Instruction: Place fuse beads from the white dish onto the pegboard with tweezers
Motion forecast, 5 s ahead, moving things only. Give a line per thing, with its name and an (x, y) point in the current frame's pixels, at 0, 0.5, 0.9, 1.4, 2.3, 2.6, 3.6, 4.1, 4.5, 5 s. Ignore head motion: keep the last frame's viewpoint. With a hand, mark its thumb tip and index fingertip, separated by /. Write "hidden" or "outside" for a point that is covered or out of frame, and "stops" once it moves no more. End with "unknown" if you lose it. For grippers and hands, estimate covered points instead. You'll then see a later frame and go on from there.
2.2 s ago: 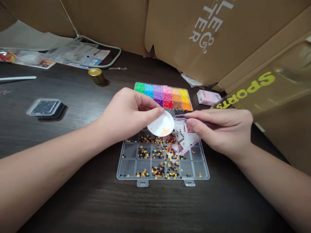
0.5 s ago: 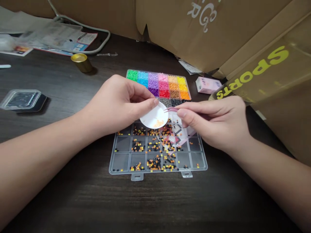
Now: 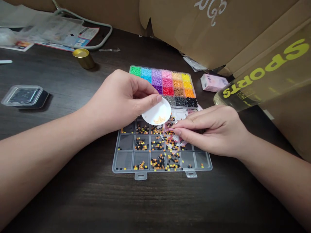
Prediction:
small white round dish: (157, 111) (157, 111) (157, 111) (157, 113) (159, 110) (158, 110) (157, 101) stops
pink curved tweezers: (174, 129) (174, 129) (173, 130) (176, 113) (167, 132) (168, 130) (158, 128) (157, 127) (157, 126) (156, 118)
left hand: (165, 99)/(162, 106) (164, 98)/(161, 106) (167, 99)/(163, 106) (165, 101)/(162, 107) (161, 98)/(161, 105) (161, 97)/(161, 105) (152, 89)/(153, 97) (152, 90)/(155, 98) (152, 91)/(155, 99) (151, 92)/(155, 98)
right hand: (174, 130)/(171, 140) (174, 129)/(172, 137) (173, 132)/(170, 139) (178, 117)/(169, 118) (167, 133)/(165, 143) (170, 133)/(166, 140) (159, 130)/(151, 135) (157, 130)/(151, 135) (158, 130)/(154, 137) (160, 117)/(154, 126)

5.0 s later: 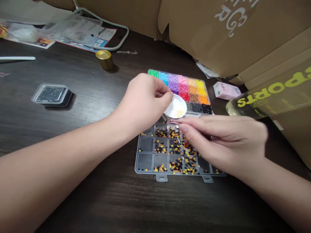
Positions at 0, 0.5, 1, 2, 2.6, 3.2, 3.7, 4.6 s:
pink curved tweezers: (178, 122) (175, 128) (187, 110) (169, 130) (171, 130) (173, 142) (177, 155) (169, 131)
right hand: (182, 122)/(175, 130) (176, 129)/(172, 137) (192, 113)/(180, 116) (170, 133)/(168, 144) (174, 132)/(167, 137) (179, 144)/(175, 142) (188, 155)/(179, 152) (170, 134)/(163, 135)

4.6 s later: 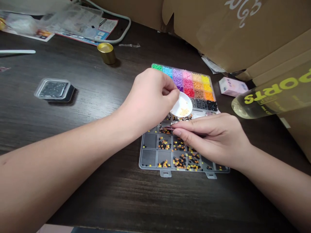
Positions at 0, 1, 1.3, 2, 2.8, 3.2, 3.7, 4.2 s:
small white round dish: (182, 105) (181, 107) (182, 107) (185, 110) (174, 100) (172, 97) (176, 101) (178, 100)
pink curved tweezers: (173, 128) (181, 147) (177, 147) (217, 112) (211, 112) (227, 99) (248, 87) (236, 142)
left hand: (174, 92)/(175, 100) (177, 97)/(180, 104) (181, 96)/(181, 105) (194, 98)/(183, 101) (176, 87)/(170, 95) (182, 84)/(167, 93) (185, 88)/(170, 97) (186, 86)/(171, 94)
right hand: (173, 131)/(166, 132) (185, 148)/(181, 154) (183, 149)/(178, 155) (222, 115)/(207, 112) (207, 112)/(207, 114) (226, 100)/(225, 107) (248, 87)/(242, 112) (220, 144)/(216, 141)

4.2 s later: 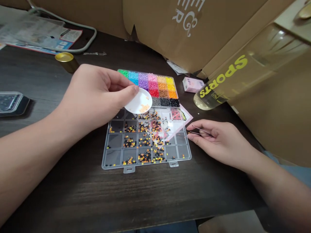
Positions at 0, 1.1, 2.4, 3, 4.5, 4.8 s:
small white round dish: (139, 102) (139, 103) (143, 111) (141, 107) stops
pink curved tweezers: (198, 131) (165, 107) (167, 106) (170, 114) (164, 115) (163, 116)
left hand: (140, 89)/(134, 97) (135, 92)/(138, 99) (142, 98)/(142, 107) (140, 95)/(138, 105) (136, 92)/(137, 102) (137, 96)/(139, 103)
right hand: (185, 136)/(185, 134) (163, 107)/(166, 119) (167, 108)/(163, 116) (170, 115)/(164, 118) (165, 116)/(161, 122) (163, 118)/(161, 126)

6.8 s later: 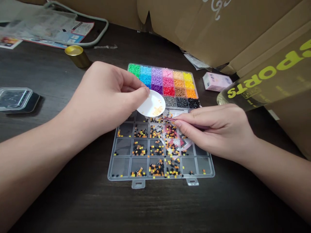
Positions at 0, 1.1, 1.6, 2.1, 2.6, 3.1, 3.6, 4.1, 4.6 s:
pink curved tweezers: (175, 120) (175, 118) (170, 119) (175, 107) (174, 114) (177, 103) (176, 118) (168, 121) (167, 120)
right hand: (176, 122)/(181, 140) (175, 120)/(173, 133) (172, 122)/(176, 139) (176, 111)/(172, 120) (174, 116)/(172, 129) (181, 108)/(170, 119) (177, 118)/(168, 128) (170, 123)/(173, 140) (169, 122)/(173, 141)

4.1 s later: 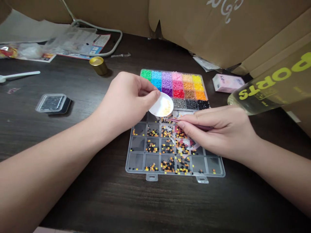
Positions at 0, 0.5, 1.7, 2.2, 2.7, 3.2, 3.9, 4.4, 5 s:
small white round dish: (161, 105) (162, 105) (163, 105) (163, 105) (156, 97) (161, 91) (168, 85) (180, 68) (189, 68)
pink curved tweezers: (178, 121) (177, 120) (175, 140) (183, 128) (198, 104) (198, 105) (208, 91) (211, 85) (209, 86)
left hand: (160, 94)/(161, 101) (159, 95)/(161, 100) (162, 93)/(161, 101) (163, 94)/(161, 101) (151, 86)/(150, 95) unknown
right hand: (181, 123)/(183, 139) (180, 122)/(183, 140) (180, 142)/(182, 155) (184, 132)/(180, 142) (196, 110)/(192, 109) (197, 111)/(191, 108) (206, 98)/(205, 91) (209, 90)/(208, 84) (209, 89)/(202, 86)

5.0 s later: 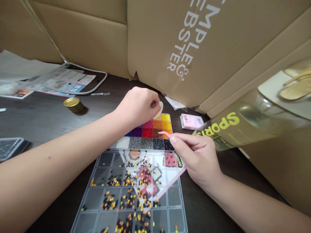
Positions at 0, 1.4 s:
small white round dish: (159, 110) (158, 104)
left hand: (155, 103)/(154, 109) (153, 96)/(153, 104)
right hand: (168, 136)/(162, 134) (167, 138)/(161, 141)

